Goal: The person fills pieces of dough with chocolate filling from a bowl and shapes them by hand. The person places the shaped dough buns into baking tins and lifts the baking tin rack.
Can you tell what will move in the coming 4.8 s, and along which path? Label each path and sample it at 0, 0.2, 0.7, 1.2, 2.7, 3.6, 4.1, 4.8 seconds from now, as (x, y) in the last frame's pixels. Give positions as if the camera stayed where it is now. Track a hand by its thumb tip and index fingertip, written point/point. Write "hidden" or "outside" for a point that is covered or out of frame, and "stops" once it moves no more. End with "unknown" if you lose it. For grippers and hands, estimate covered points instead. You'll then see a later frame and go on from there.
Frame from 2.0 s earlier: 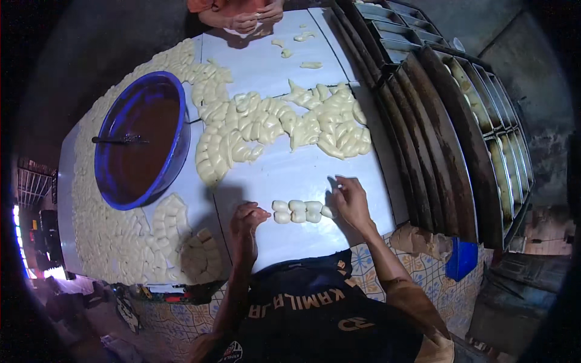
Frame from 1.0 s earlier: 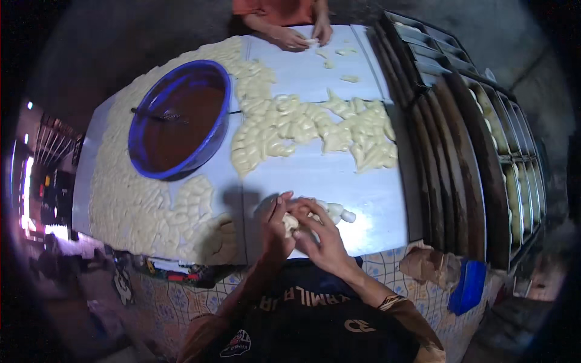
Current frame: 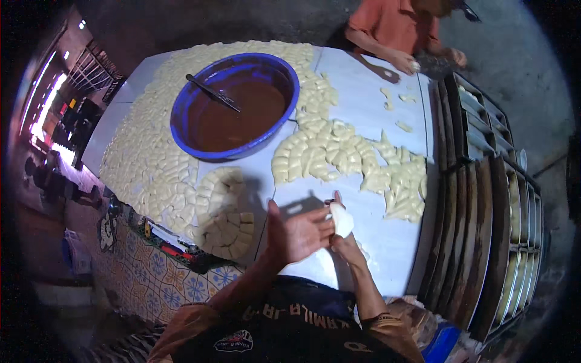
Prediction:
pale dough piece: (341, 220) (280, 118) (289, 108) (305, 216) (373, 237) hidden hidden hidden
cluster of shaped dough buns: (357, 236) (357, 236) (357, 236) (357, 236) (357, 236) (363, 238) (470, 257) (518, 215)
left hand: (280, 193)/(334, 201) (259, 98)/(282, 109) (289, 100)/(284, 110) (293, 208)/(303, 205) (301, 213)/(302, 206) (296, 220)/(296, 217) (307, 222)/(309, 217) (298, 214)/(301, 211)
right hand: (329, 236)/(326, 199) (332, 223)/(342, 180) (335, 198)/(340, 174) (314, 218)/(312, 211) (380, 245)/(380, 232) (352, 252)/(367, 226) (493, 263)/(485, 242) (529, 211)/(538, 191)

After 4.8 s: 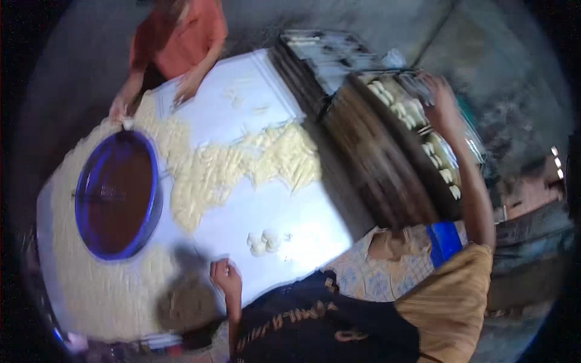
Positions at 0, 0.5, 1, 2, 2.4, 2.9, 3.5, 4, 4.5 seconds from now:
cluster of shaped dough buns: (263, 242) (262, 245) (384, 115) hidden hidden hidden hidden hidden hidden
pale dough piece: hidden hidden hidden hidden (257, 168) (255, 248) (251, 265) stops
pale dough piece: hidden hidden hidden hidden hidden hidden (263, 235) (322, 208) (293, 231)
left hand: (228, 264)/(228, 261) (231, 263)/(230, 260) (237, 261)/(234, 260) (228, 264)/(228, 262) (224, 268)/(223, 264) (226, 259)/(225, 256) (243, 267)/(231, 257) (237, 267)/(235, 266) (241, 256)/(235, 247)
right hand: (421, 102)/(418, 79) (260, 258)/(252, 245) (393, 100)/(375, 101) (265, 162)/(254, 159) (262, 164)/(257, 160) (255, 225)/(251, 225) (256, 239)/(252, 230) (318, 200)/(313, 197) (256, 183)/(257, 171)

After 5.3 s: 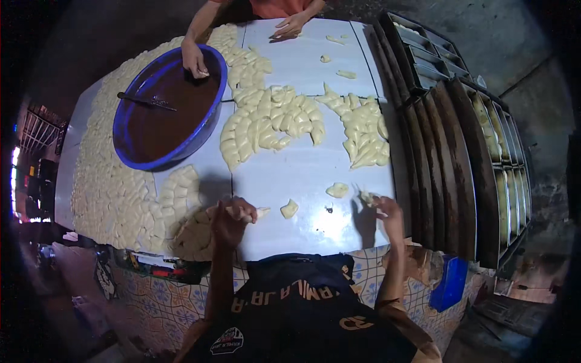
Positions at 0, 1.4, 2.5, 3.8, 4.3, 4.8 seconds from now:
pale dough piece: (338, 190) (338, 190) (338, 190) (303, 207) (301, 194) (199, 133)
pale dough piece: (247, 213) (252, 174) (284, 200) (297, 185) stops
left hand: (223, 200)/(237, 211) (181, 167)/(248, 152) (280, 204)/(281, 192) (290, 213)/(294, 202) (216, 201)/(283, 185) (188, 104)/(194, 126)
right hand: (385, 206)/(387, 195) (280, 216)/(278, 165) (292, 198)/(290, 192) (305, 211)/(302, 202) (283, 215)/(281, 176) (287, 184)/(288, 157)

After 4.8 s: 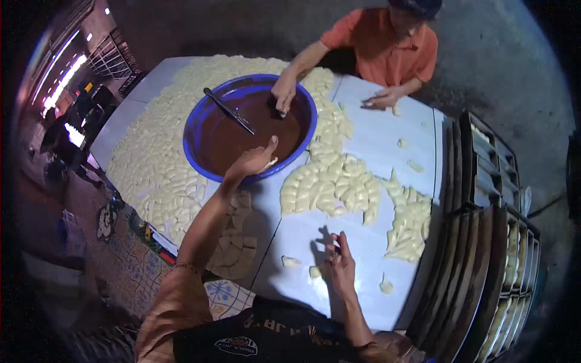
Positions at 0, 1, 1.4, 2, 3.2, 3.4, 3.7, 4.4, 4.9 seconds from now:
pale dough piece: (316, 271) (316, 271) (316, 271) (316, 271) (277, 149) (260, 162) (319, 234) (317, 278) (350, 266)
pale dough piece: (270, 164) (315, 276) (325, 273) (336, 247) hidden hidden hidden (335, 253) (335, 253)
left hand: (276, 139)/(269, 157) (318, 265)/(315, 267) (318, 276)/(321, 253) (294, 250)/(296, 242) (264, 146)/(282, 152) (272, 135)/(269, 160) (285, 179)/(313, 203) (318, 268)/(317, 260) (317, 267)/(319, 251)
right hand: (334, 252)/(342, 227) (318, 275)/(319, 266) (328, 268)/(326, 253) (331, 262)/(338, 243) (332, 261)/(333, 221) (328, 242)/(329, 218) (326, 231)/(320, 225) (321, 274)/(321, 266) (346, 265)/(348, 255)

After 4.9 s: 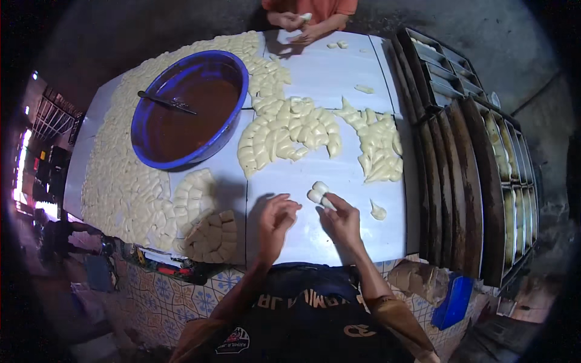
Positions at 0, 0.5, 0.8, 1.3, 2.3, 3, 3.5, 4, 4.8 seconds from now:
pale dough piece: (378, 211) (365, 218) (317, 219) (283, 165) (276, 191) (303, 235) (322, 200) hidden hidden
cluster of shaped dough buns: hidden hidden hidden hidden hidden hidden (318, 194) (346, 181) (532, 139)
left hand: (295, 215)/(292, 198) (289, 220)/(292, 213) (315, 220)/(314, 209) (228, 154)/(289, 154) (282, 199)/(279, 181) (300, 228)/(286, 194) (275, 217)/(275, 206) (265, 197)/(279, 182) (327, 141)/(341, 155)
right hand: (328, 206)/(326, 196) (357, 220)/(358, 209) (319, 215)/(317, 207) (297, 227)/(317, 164) (295, 203)/(292, 187) (308, 223)/(301, 211) (337, 196)/(332, 187) (354, 159)/(339, 163) (530, 138)/(531, 135)

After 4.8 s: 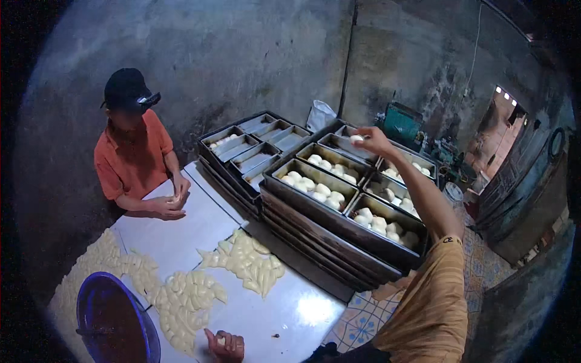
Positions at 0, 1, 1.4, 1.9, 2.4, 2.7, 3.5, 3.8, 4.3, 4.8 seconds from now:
pale dough piece: (221, 341) outside outside outside outside outside outside outside outside hidden
pale dough piece: hidden hidden hidden hidden hidden hidden hidden (201, 345) outside outside
left hand: (210, 331)/(223, 334) outside outside outside/(157, 360) outside/(160, 359) outside outside outside outside outside
right hand: (354, 144)/(355, 136) outside outside outside/(201, 356) outside/(205, 355) outside outside (232, 362)/(221, 347) outside outside

